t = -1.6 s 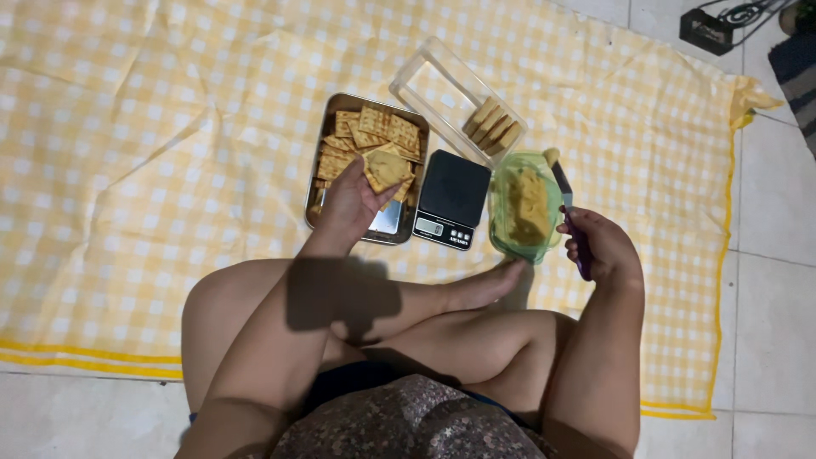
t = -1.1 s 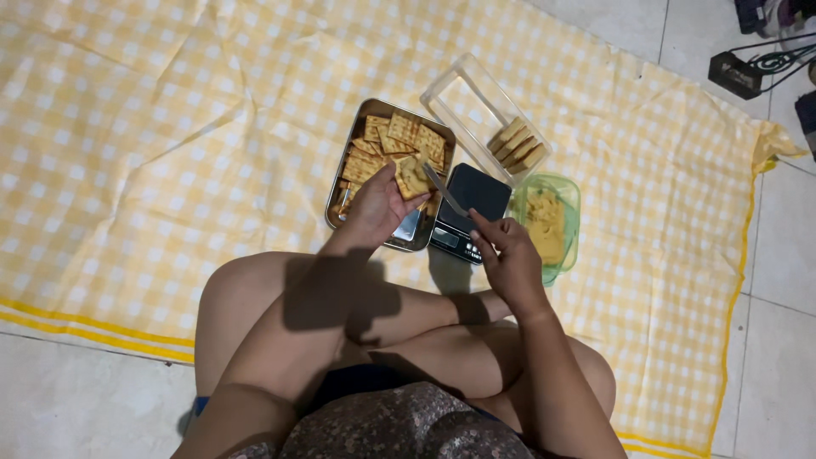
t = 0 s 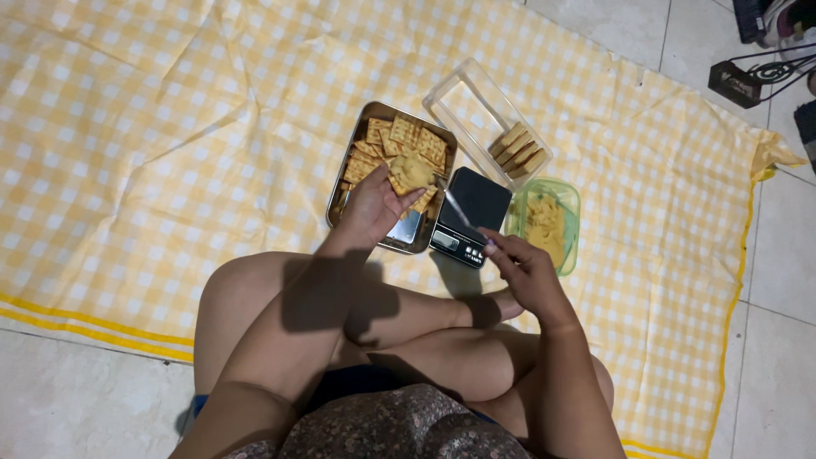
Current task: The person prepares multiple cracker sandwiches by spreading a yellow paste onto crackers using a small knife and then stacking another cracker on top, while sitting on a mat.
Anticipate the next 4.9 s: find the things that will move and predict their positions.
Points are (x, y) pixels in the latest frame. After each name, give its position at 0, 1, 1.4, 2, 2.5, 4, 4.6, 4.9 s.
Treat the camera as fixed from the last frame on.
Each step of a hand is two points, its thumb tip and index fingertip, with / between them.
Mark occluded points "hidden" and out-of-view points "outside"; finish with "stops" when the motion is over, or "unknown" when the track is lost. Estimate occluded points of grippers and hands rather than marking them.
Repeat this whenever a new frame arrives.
small knife with purple handle: (477, 232) (475, 218) (465, 222) (492, 228) (626, 245) (562, 231) (492, 219) (455, 216)
right hand: (482, 251)/(479, 227) (484, 235)/(481, 215) (474, 247)/(472, 225) (503, 239)/(491, 237) (620, 249)/(627, 243) (567, 234)/(563, 241) (492, 232)/(491, 210) (468, 242)/(458, 218)

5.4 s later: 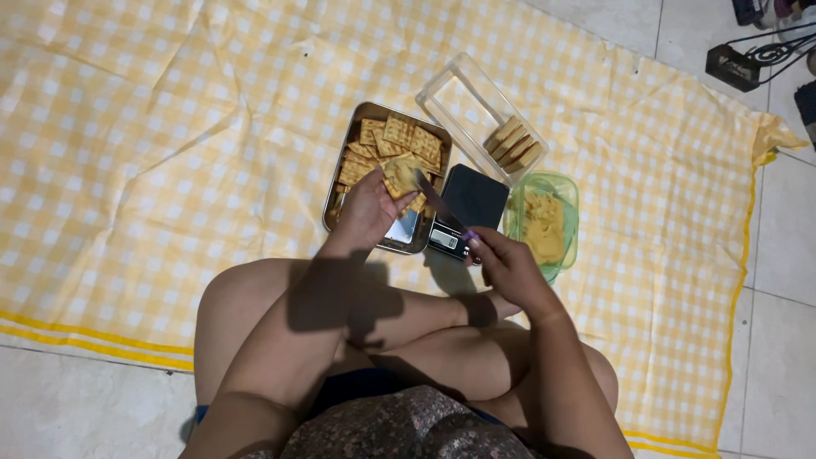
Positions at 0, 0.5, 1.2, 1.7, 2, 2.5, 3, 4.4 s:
small knife with purple handle: (459, 224) (581, 226) (573, 223) (568, 230) (577, 236) (561, 241) (462, 231) (459, 227)
right hand: (471, 244)/(462, 231) (581, 230)/(585, 229) (576, 233)/(582, 241) (569, 234)/(562, 239) (577, 236)/(574, 244) (560, 255)/(558, 243) (473, 250)/(468, 223) (473, 242)/(459, 241)

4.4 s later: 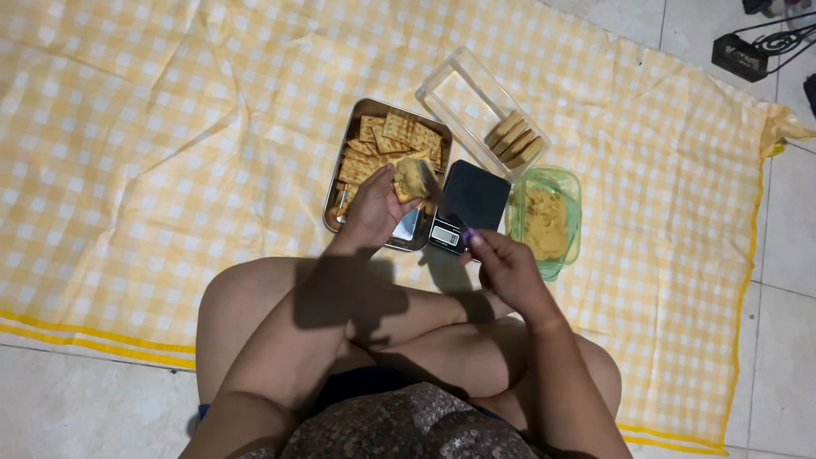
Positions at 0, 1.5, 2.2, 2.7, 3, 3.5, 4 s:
small knife with purple handle: (459, 223) (402, 99) (550, 228) (545, 237) (542, 242) stops
cracker spread with yellow paste: (412, 180) (389, 176) (393, 171) (370, 149) (363, 148) (373, 154) (406, 171)
left hand: (391, 169)/(404, 166) (366, 165)/(385, 159) (369, 163)/(387, 158) (338, 147)/(359, 138) (333, 147)/(351, 136) (334, 146)/(362, 138) (369, 149)/(399, 150)
right hand: (474, 238)/(459, 237) (411, 126)/(407, 109) (546, 248)/(548, 244) (513, 221)/(523, 208) (392, 190)/(404, 190) (393, 175)/(406, 174) (484, 184)/(487, 178)

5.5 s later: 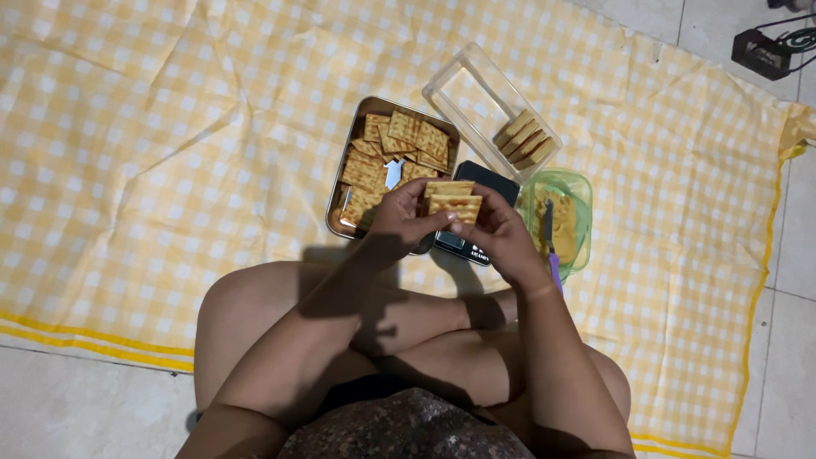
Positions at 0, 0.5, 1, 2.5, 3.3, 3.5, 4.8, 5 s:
cracker spread with yellow paste: (450, 190) (462, 195) (460, 194) (452, 195) (439, 192) stops
plain square cracker: (454, 208) (464, 213) (462, 209) (454, 204) (440, 190) (438, 191) stops
left hand: (456, 218)/(449, 187) (460, 225)/(453, 192) (460, 223)/(455, 193) (450, 207)/(443, 193) (427, 171)/(428, 178) (421, 173)/(425, 178) (430, 180)/(434, 184) (421, 173)/(427, 180)
right hand: (448, 232)/(460, 186) (461, 227)/(471, 189) (460, 221)/(471, 191) (447, 226)/(462, 186) (446, 211)/(475, 173) (439, 223)/(478, 166) (438, 226)/(466, 178) (434, 226)/(471, 172)

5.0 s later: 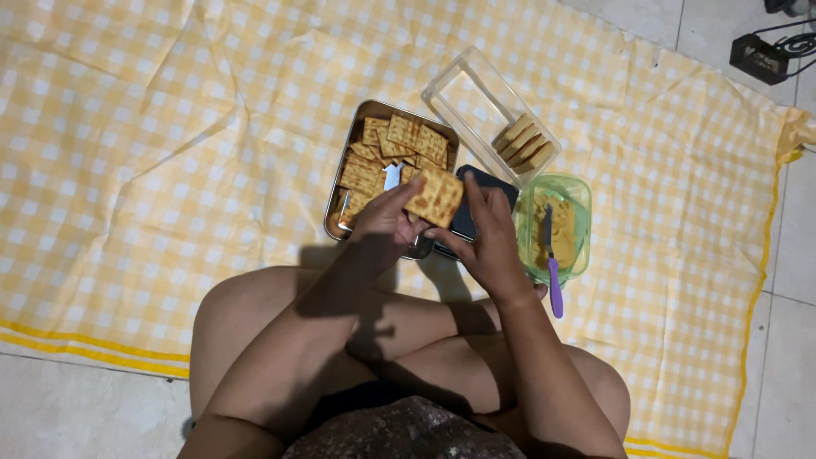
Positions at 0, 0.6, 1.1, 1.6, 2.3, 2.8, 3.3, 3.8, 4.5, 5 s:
cracker spread with yellow paste: (433, 200) (427, 191) (451, 193) (449, 195) (454, 197) (457, 198) (458, 198) (457, 196) (456, 197) (417, 180)
plain square cracker: (433, 198) (427, 189) (451, 198) (449, 201) (454, 202) (457, 205) (458, 204) (457, 202) (456, 204) (417, 177)
left hand: (421, 178)/(426, 185) (429, 211)/(409, 169) (451, 207)/(437, 181) (445, 193)/(442, 184) (450, 209)/(444, 194) (450, 214)/(446, 193) (457, 213)/(452, 192) (453, 213)/(445, 191) (450, 218)/(445, 194) (414, 178)/(411, 167)
right hand: (433, 232)/(471, 177) (458, 207)/(478, 172) (465, 192)/(457, 186) (465, 194)/(456, 191) (465, 199)/(467, 186) (464, 212)/(472, 189) (460, 209)/(469, 190) (456, 212)/(467, 190) (456, 217)/(467, 195) (486, 183)/(462, 209)

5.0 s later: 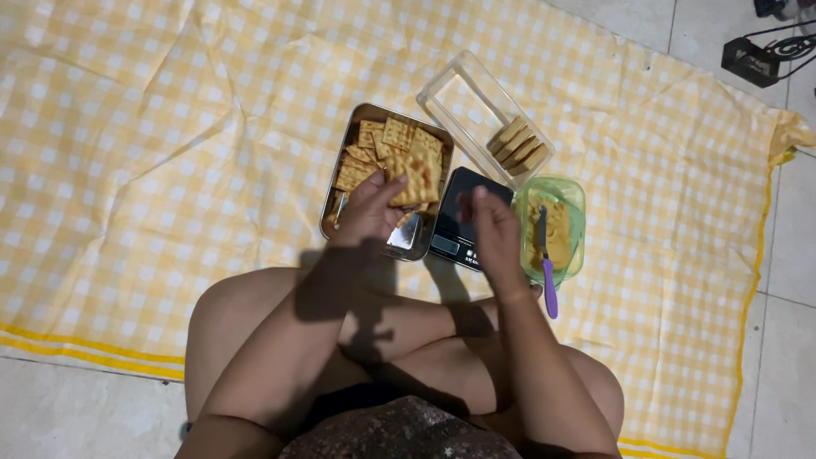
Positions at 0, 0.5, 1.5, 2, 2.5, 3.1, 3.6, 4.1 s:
small knife with purple handle: (546, 259) (546, 259) (568, 241) (577, 234) (580, 245) (557, 251) (575, 248) (490, 228)
cracker spread with yellow paste: (412, 181) (408, 179) (415, 187) (423, 197) stops
plain square cracker: (412, 179) (405, 176) (409, 185) (412, 193) stops
left hand: (408, 179)/(406, 168) (401, 177)/(398, 175) (405, 180)/(405, 183) (413, 181)/(413, 189) (420, 188)/(422, 192) (419, 190)/(420, 194) (421, 181)/(424, 190) (421, 180)/(424, 188)
right hand: (480, 184)/(456, 210) (444, 231)/(468, 183) (574, 251)/(577, 247) (581, 241)/(580, 238) (581, 244)/(582, 245) (563, 250)/(565, 263) (583, 248)/(572, 262) (507, 237)/(502, 223)

